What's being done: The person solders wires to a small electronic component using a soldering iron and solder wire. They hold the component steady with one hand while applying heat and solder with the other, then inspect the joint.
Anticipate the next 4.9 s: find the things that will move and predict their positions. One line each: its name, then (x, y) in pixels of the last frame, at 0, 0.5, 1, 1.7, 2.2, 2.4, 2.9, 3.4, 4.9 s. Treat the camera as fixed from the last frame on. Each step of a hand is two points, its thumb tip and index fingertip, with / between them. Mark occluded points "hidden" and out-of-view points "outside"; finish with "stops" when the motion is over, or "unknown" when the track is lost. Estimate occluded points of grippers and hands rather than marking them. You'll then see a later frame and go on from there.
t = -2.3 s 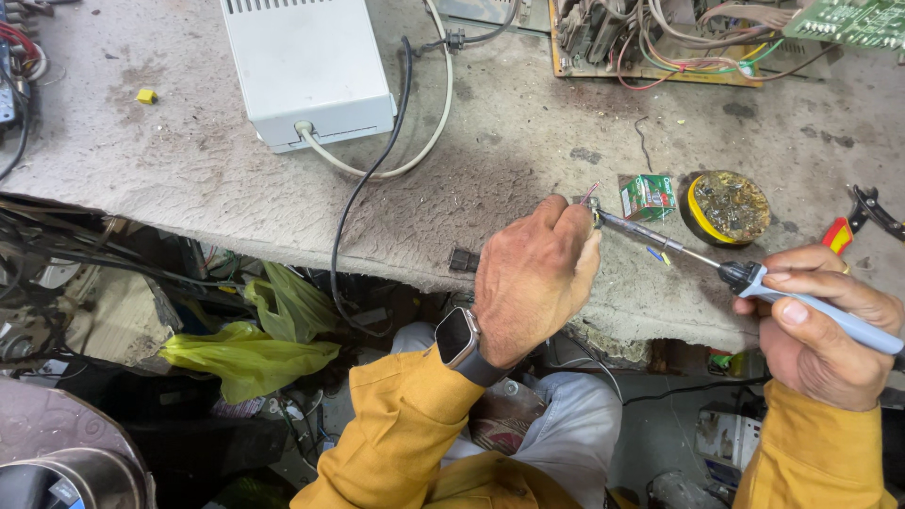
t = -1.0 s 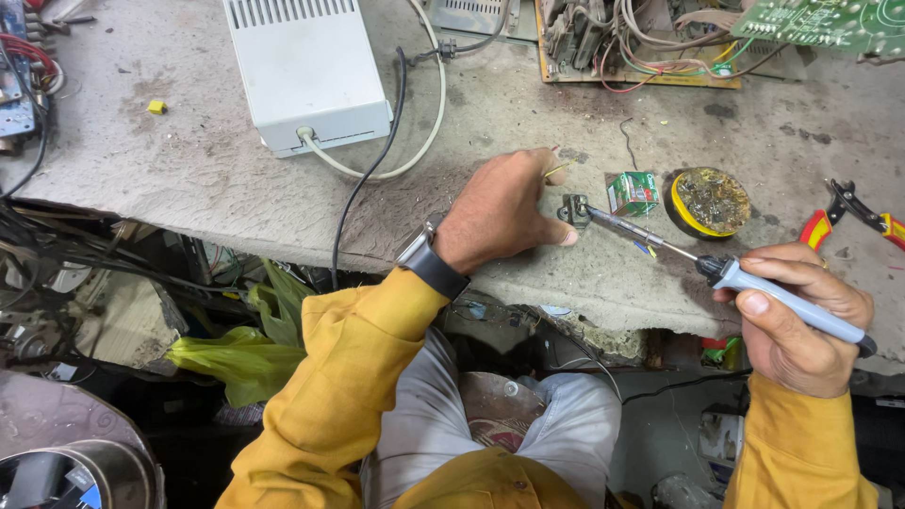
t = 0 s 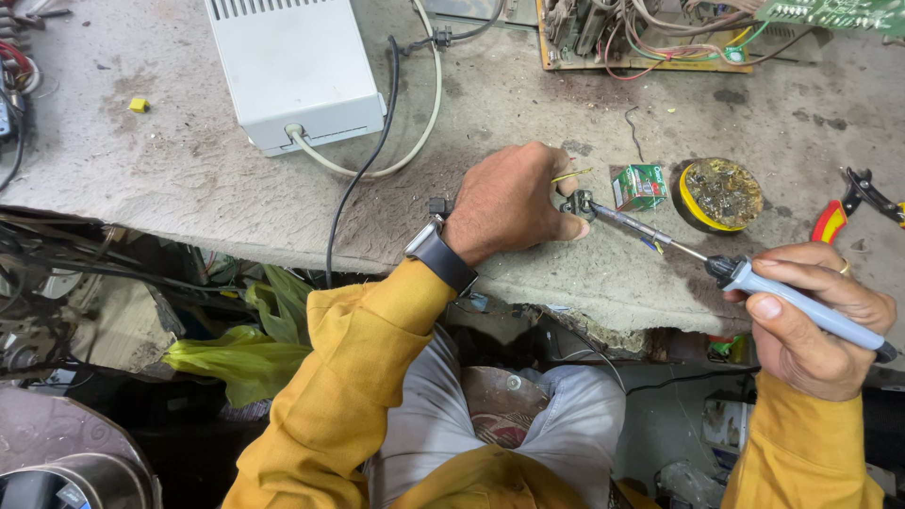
right hand: (763, 301)/(761, 279) (774, 299)/(767, 281) (777, 291)/(766, 276) (779, 292)/(769, 278) (775, 293)/(767, 279) (775, 294)/(768, 279) (773, 297)/(768, 281) stops

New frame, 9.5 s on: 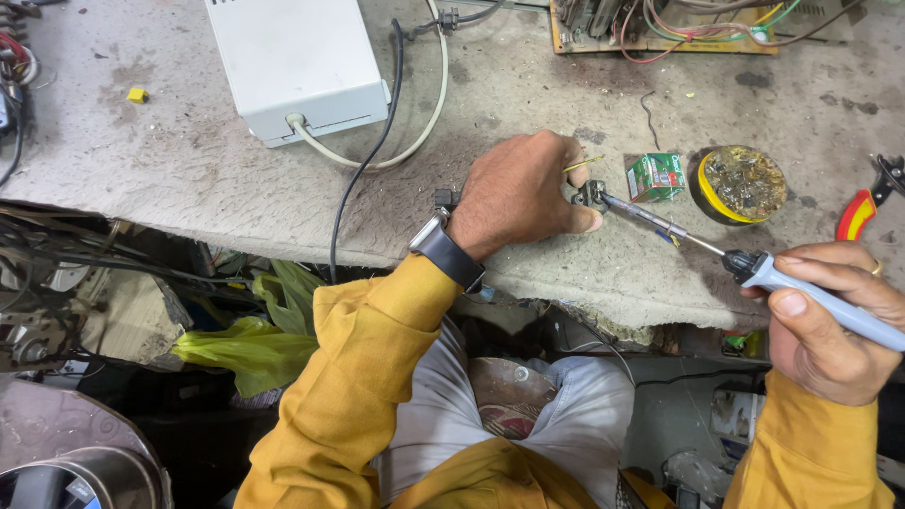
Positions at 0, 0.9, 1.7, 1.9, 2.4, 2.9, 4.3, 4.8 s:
blue-handled soldering iron: (741, 264) (752, 265) (731, 265) (735, 266) (737, 263) (737, 262) (752, 261) (796, 253)
small metal electronic component: (590, 195) (589, 195) (585, 191) (587, 192) (588, 191) (590, 191) (596, 189) (619, 186)
black connector with colored wires: (444, 197) (440, 197) (441, 198) (442, 199) (444, 197) (445, 197) (453, 198) (477, 197)
left hand: (594, 229)/(567, 189) (587, 228)/(567, 188) (589, 225)/(572, 183) (591, 227)/(572, 186) (593, 226)/(571, 181) (596, 226)/(573, 181) (603, 222)/(572, 184) (625, 212)/(592, 176)
right hand: (788, 299)/(785, 282) (799, 298)/(793, 282) (771, 296)/(775, 277) (775, 297)/(776, 280) (780, 294)/(779, 278) (781, 297)/(781, 280) (801, 294)/(797, 283) (849, 291)/(844, 279)

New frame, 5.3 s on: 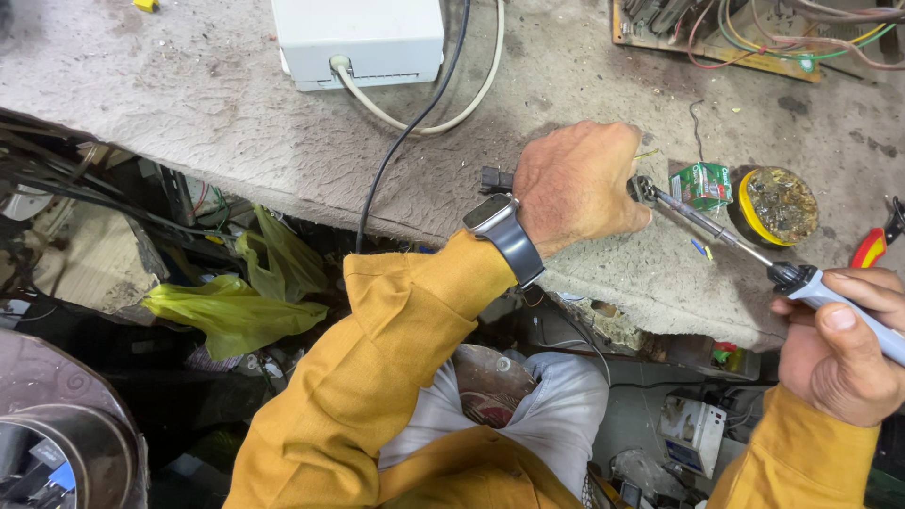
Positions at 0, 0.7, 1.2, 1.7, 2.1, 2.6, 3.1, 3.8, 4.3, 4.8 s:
right hand: (833, 319)/(828, 308) (845, 311)/(836, 301) (846, 307)/(835, 289) (838, 307)/(829, 291) (837, 309)/(826, 291) (834, 309)/(824, 293) (833, 309)/(824, 291) (831, 310)/(823, 303) stops

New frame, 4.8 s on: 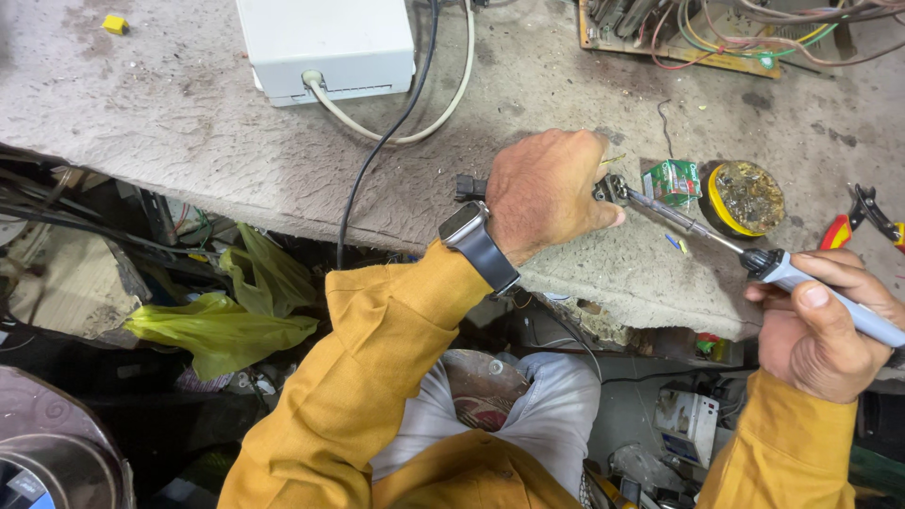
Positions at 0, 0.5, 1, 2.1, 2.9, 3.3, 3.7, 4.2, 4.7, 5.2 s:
blue-handled soldering iron: (759, 263) (758, 261) (748, 264) (734, 262) (736, 266) (734, 262) (733, 263) (736, 265) (743, 266) (744, 276)
black connector with colored wires: (470, 187) (467, 187) (563, 118) (585, 162) (578, 141) (446, 161) (441, 172) (449, 167) (452, 171) (455, 171)
left hand: (621, 221)/(588, 181) (613, 236)/(588, 178) (582, 147)/(576, 141) (587, 200)/(607, 176) (592, 168)/(578, 156) (591, 192)/(577, 184) (573, 204)/(574, 195) (559, 199)/(577, 200) (566, 203)/(578, 200) (571, 205)/(581, 201)
right hand: (810, 296)/(798, 287) (808, 295)/(795, 284) (797, 293)/(785, 279) (778, 292)/(764, 276) (778, 295)/(766, 279) (776, 292)/(764, 275) (775, 292)/(763, 275) (783, 290)/(769, 277) (788, 291)/(774, 277) (774, 306)/(778, 293)

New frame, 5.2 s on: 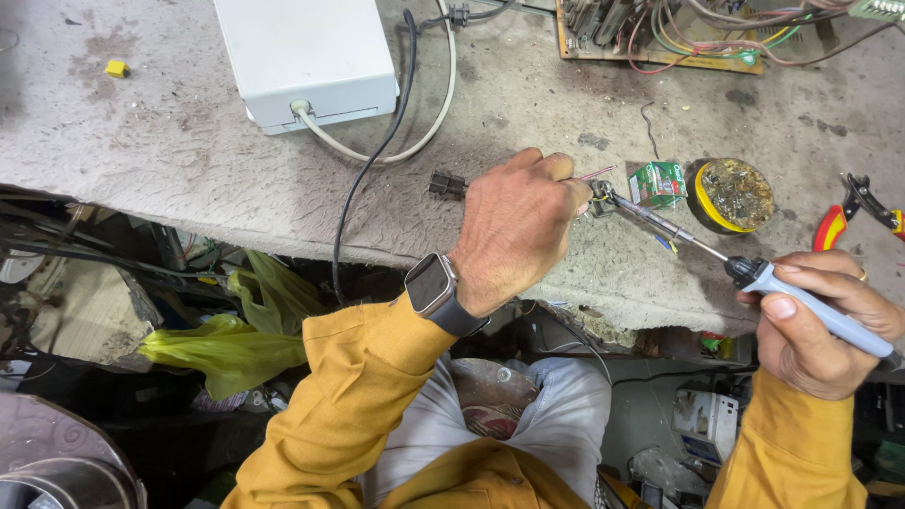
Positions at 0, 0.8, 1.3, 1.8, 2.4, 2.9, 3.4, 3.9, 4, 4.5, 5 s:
blue-handled soldering iron: (744, 271) (747, 268) (748, 266) (741, 269) (758, 236) (748, 228) (754, 219) stops
black connector with colored wires: (448, 184) (453, 180) (463, 147) (456, 158) (451, 175) (448, 185) (448, 192) (448, 199) stops
left hand: (563, 210)/(574, 206) (563, 214)/(579, 204) (569, 181)/(594, 179) (591, 203)/(588, 186) (572, 213)/(565, 208) (567, 219)/(573, 207) (564, 228)/(569, 213) (570, 230)/(570, 215) (572, 231)/(569, 216) (572, 227)/(570, 220) (575, 227)/(577, 214)
right hand: (775, 300)/(779, 286) (781, 295)/(785, 285) (784, 294)/(782, 281) (779, 296)/(776, 280) (811, 256)/(802, 243) (812, 241)/(792, 235) (815, 229)/(799, 227) stops

